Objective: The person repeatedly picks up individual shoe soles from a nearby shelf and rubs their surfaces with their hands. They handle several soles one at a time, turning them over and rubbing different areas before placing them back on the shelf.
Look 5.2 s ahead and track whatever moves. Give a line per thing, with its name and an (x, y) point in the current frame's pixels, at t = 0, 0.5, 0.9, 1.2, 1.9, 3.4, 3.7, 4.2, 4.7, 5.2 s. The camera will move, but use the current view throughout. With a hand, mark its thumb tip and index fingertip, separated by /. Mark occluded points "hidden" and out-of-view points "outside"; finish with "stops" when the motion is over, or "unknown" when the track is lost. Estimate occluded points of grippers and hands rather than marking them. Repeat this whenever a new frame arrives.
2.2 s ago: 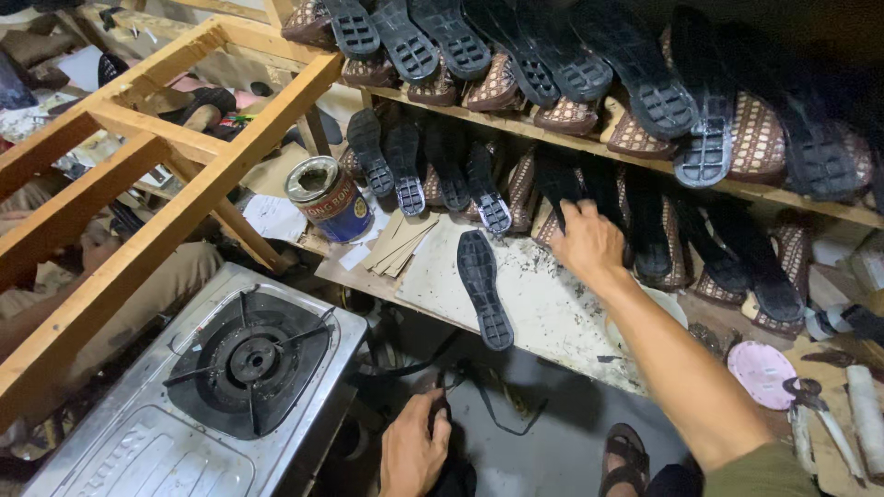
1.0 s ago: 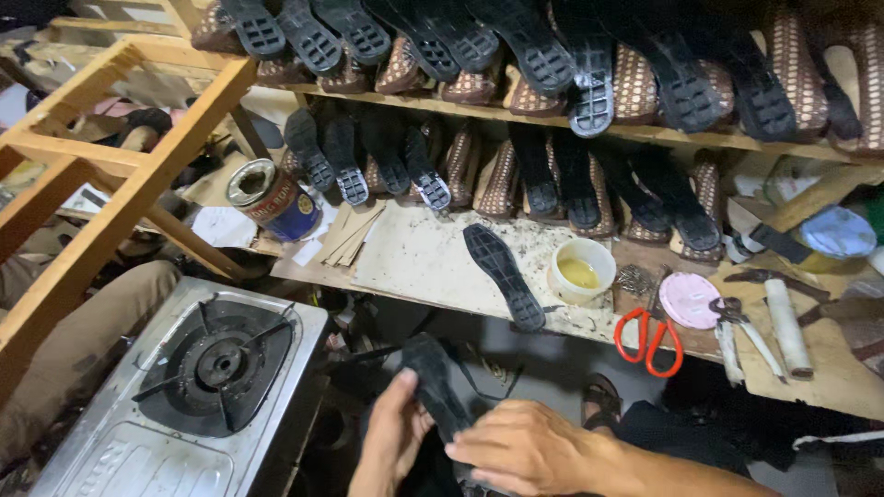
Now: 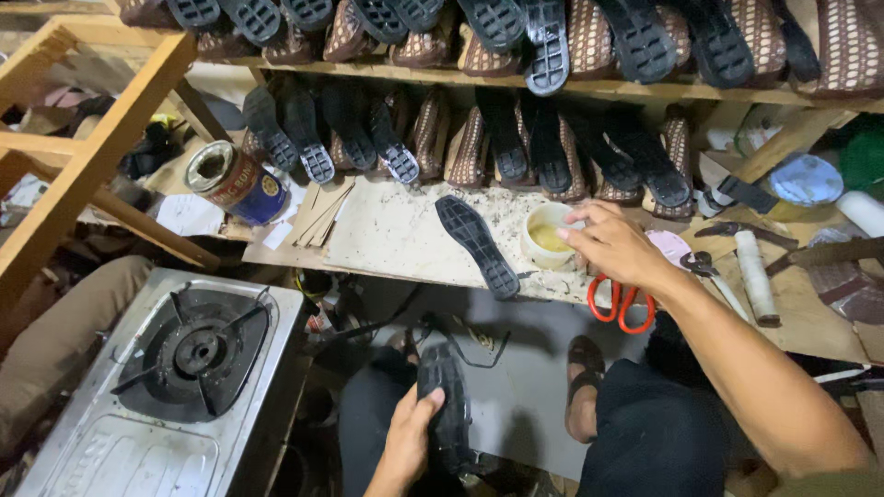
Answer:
black rubber shoe sole: (445, 409) (476, 426) (489, 429) (489, 406) (474, 389) (464, 383) (452, 362) (446, 351) (475, 429) (476, 400)
left hand: (438, 393)/(451, 373) (471, 393)/(485, 360) (483, 398)/(495, 368) (476, 379)/(487, 354) (457, 361)/(468, 348) (460, 407)/(467, 360) (451, 387)/(456, 346) (458, 369)/(445, 334) (435, 422)/(455, 393) (466, 430)/(475, 391)
right hand: (558, 236)/(564, 248) (529, 389)/(498, 375) (543, 388)/(508, 377) (533, 391)/(507, 370) (515, 417)/(501, 394) (521, 406)/(495, 410) (518, 410)/(489, 411) (511, 414)/(487, 404) (535, 379)/(525, 308) (499, 338)/(495, 276)

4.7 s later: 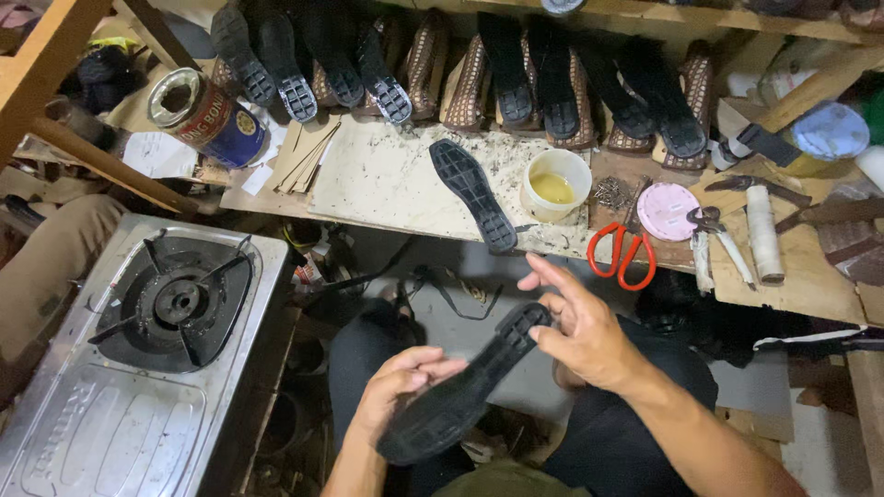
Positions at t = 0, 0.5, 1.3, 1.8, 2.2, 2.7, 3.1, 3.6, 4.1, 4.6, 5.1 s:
black rubber shoe sole: (467, 387) (470, 355) (439, 358) (467, 360) (476, 367) (470, 336) (480, 362) (465, 346) (442, 321) (444, 318) (479, 410)
left hand: (426, 380)/(447, 350) (458, 386)/(467, 348) (431, 376)/(437, 320) (450, 367)/(467, 305) (463, 378)/(484, 320) (467, 356)/(467, 308) (467, 379)/(481, 327) (465, 381)/(462, 309) (449, 353)/(433, 290) (439, 352)/(426, 294) (439, 437)/(470, 373)
right hand: (532, 338)/(525, 263) (496, 295)/(493, 228) (531, 195)/(551, 193) (503, 343)/(469, 324) (522, 329)/(485, 313) (501, 358)/(490, 321) (505, 348)/(477, 324) (504, 352)/(476, 337) (506, 370)/(475, 366) (507, 386)/(482, 378) (526, 391)/(453, 373)

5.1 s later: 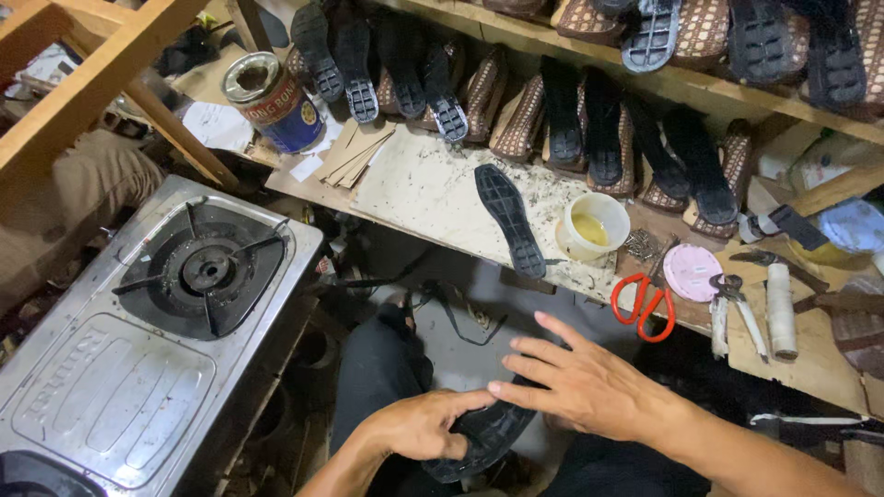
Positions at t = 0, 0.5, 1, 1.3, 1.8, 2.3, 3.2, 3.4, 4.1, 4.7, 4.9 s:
black rubber shoe sole: (486, 431) (516, 159) (482, 97) (482, 113) stops
black rubber shoe sole: (510, 220) (510, 220) (510, 220) (510, 220) (504, 221) (435, 342) (458, 374) (472, 378) (475, 384) (466, 355) (468, 351)
left hand: (458, 447)/(495, 390) (397, 329)/(375, 284) (391, 316)/(378, 282) (392, 314)/(386, 289) (400, 314)/(393, 289) (448, 333)/(460, 329) (470, 355)/(475, 326) (490, 360)/(502, 331) (490, 355)/(506, 337) (468, 317)/(480, 306) (471, 326)/(480, 310)
right hand: (555, 416)/(493, 384) (524, 191)/(549, 126) (450, 96)/(484, 52) (481, 117)/(497, 84) (488, 223)/(489, 167) (499, 309)/(499, 268) (589, 299)/(581, 293) (543, 388)/(532, 351) (554, 390)/(531, 380) (537, 394)/(518, 386) (523, 397)/(521, 347)

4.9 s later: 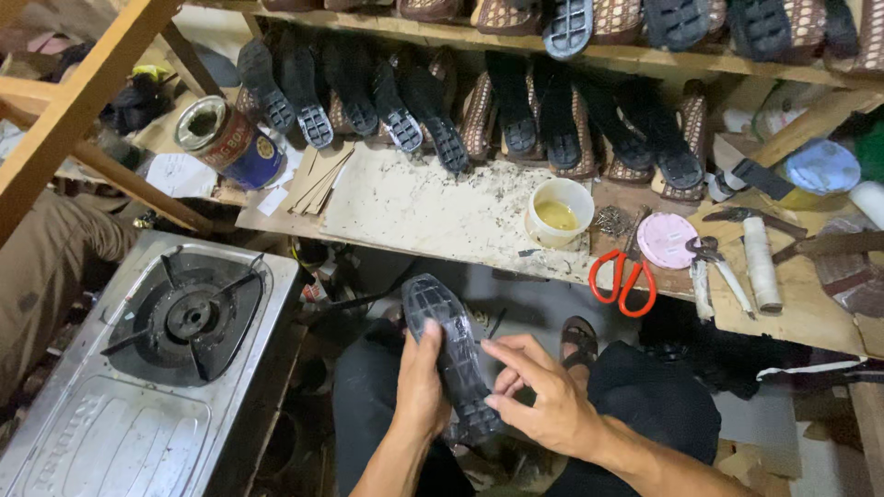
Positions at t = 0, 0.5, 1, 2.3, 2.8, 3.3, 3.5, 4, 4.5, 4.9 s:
black rubber shoe sole: (453, 356) (460, 353) (456, 348) (494, 374) (469, 388) (460, 385) (470, 384) (484, 397) (470, 364) (471, 374)
left hand: (437, 334)/(446, 316) (463, 377)/(472, 352) (456, 379)/(466, 334) (427, 381)/(463, 363) (468, 402)/(468, 357) (455, 392)/(459, 351) (466, 386)/(470, 340) (482, 403)/(489, 348) (470, 369)/(468, 331) (472, 403)/(471, 340)
right hand: (495, 397)/(487, 347) (549, 244)/(565, 232) (511, 376)/(473, 364) (528, 332)/(522, 266) (523, 235)/(538, 204) (546, 232)/(543, 232) (515, 345)/(493, 319) (528, 345)/(496, 325) (506, 387)/(493, 351) (515, 376)/(483, 349)

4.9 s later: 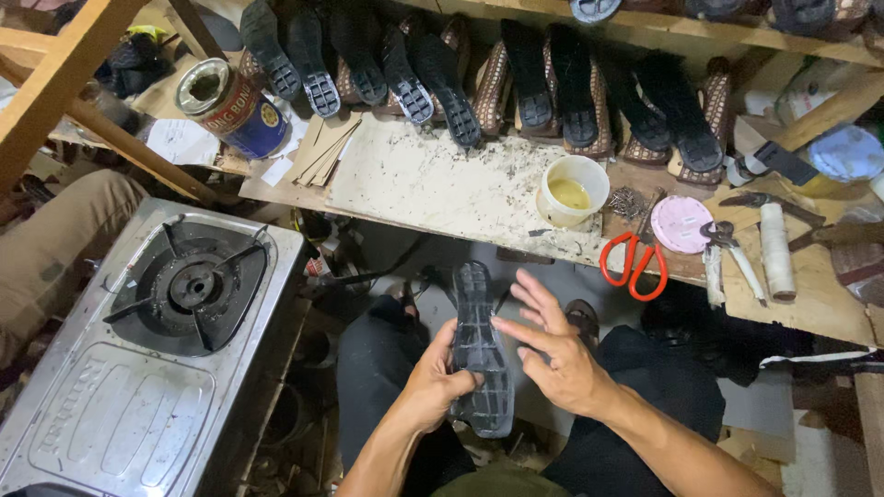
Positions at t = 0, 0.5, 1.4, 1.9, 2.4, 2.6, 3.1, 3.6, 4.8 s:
black rubber shoe sole: (479, 352) (472, 343) (444, 306) (471, 316) (452, 377) (446, 373) (452, 369) (461, 352) (516, 76)
left hand: (481, 380)/(481, 318) (472, 374)/(475, 309) (460, 337)/(442, 285) (465, 382)/(466, 319) (398, 341)/(468, 326) (385, 340)/(453, 315) (380, 329)/(468, 298) (382, 321)/(459, 284) (393, 321)/(390, 289)
right hand: (525, 355)/(494, 327) (523, 351)/(499, 334) (517, 366)/(487, 366) (512, 350)/(505, 280) (541, 231)/(554, 201) (555, 211)/(570, 204) (490, 366)/(473, 338) (477, 368)/(468, 336) (523, 101)/(547, 61)

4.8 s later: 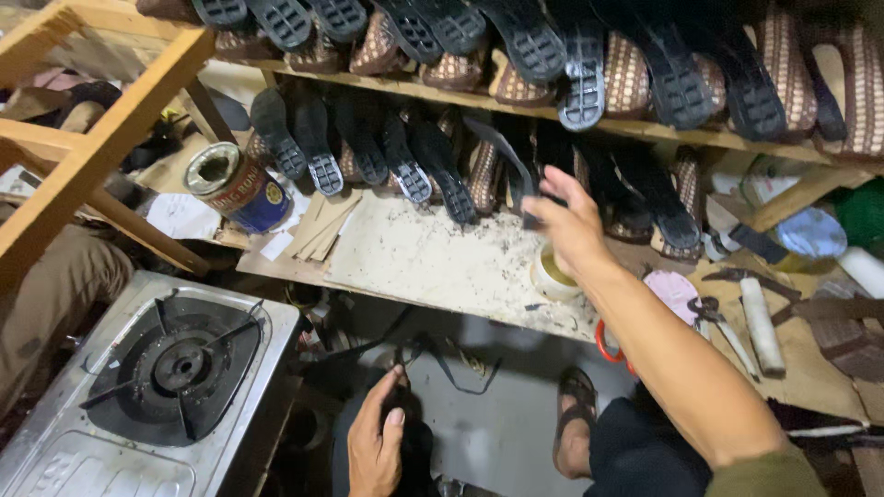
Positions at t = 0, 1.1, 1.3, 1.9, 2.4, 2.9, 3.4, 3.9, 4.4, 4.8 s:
black rubber shoe sole: (508, 163) (472, 154) stops
black rubber shoe sole: (555, 152) (555, 152) (555, 152) (513, 159) (433, 426) (443, 454) (471, 477) outside (500, 480) (488, 461)
left hand: (397, 409)/(393, 374) (398, 393)/(397, 373) (415, 400)/(414, 377) (418, 404)/(412, 372) (410, 384)/(424, 367) (452, 434)/(455, 413) (461, 436)/(474, 419) (503, 469)/(522, 442) (488, 444)/(503, 416) (474, 425)/(488, 403)
right hand: (522, 198)/(541, 161) (526, 174)/(522, 132) (521, 210)/(516, 158) (517, 183)/(507, 124) (497, 471)/(480, 440) (540, 297)/(552, 272) (569, 369)/(549, 353) (568, 430)/(539, 421) (560, 474)/(530, 474) (539, 482)/(515, 486)

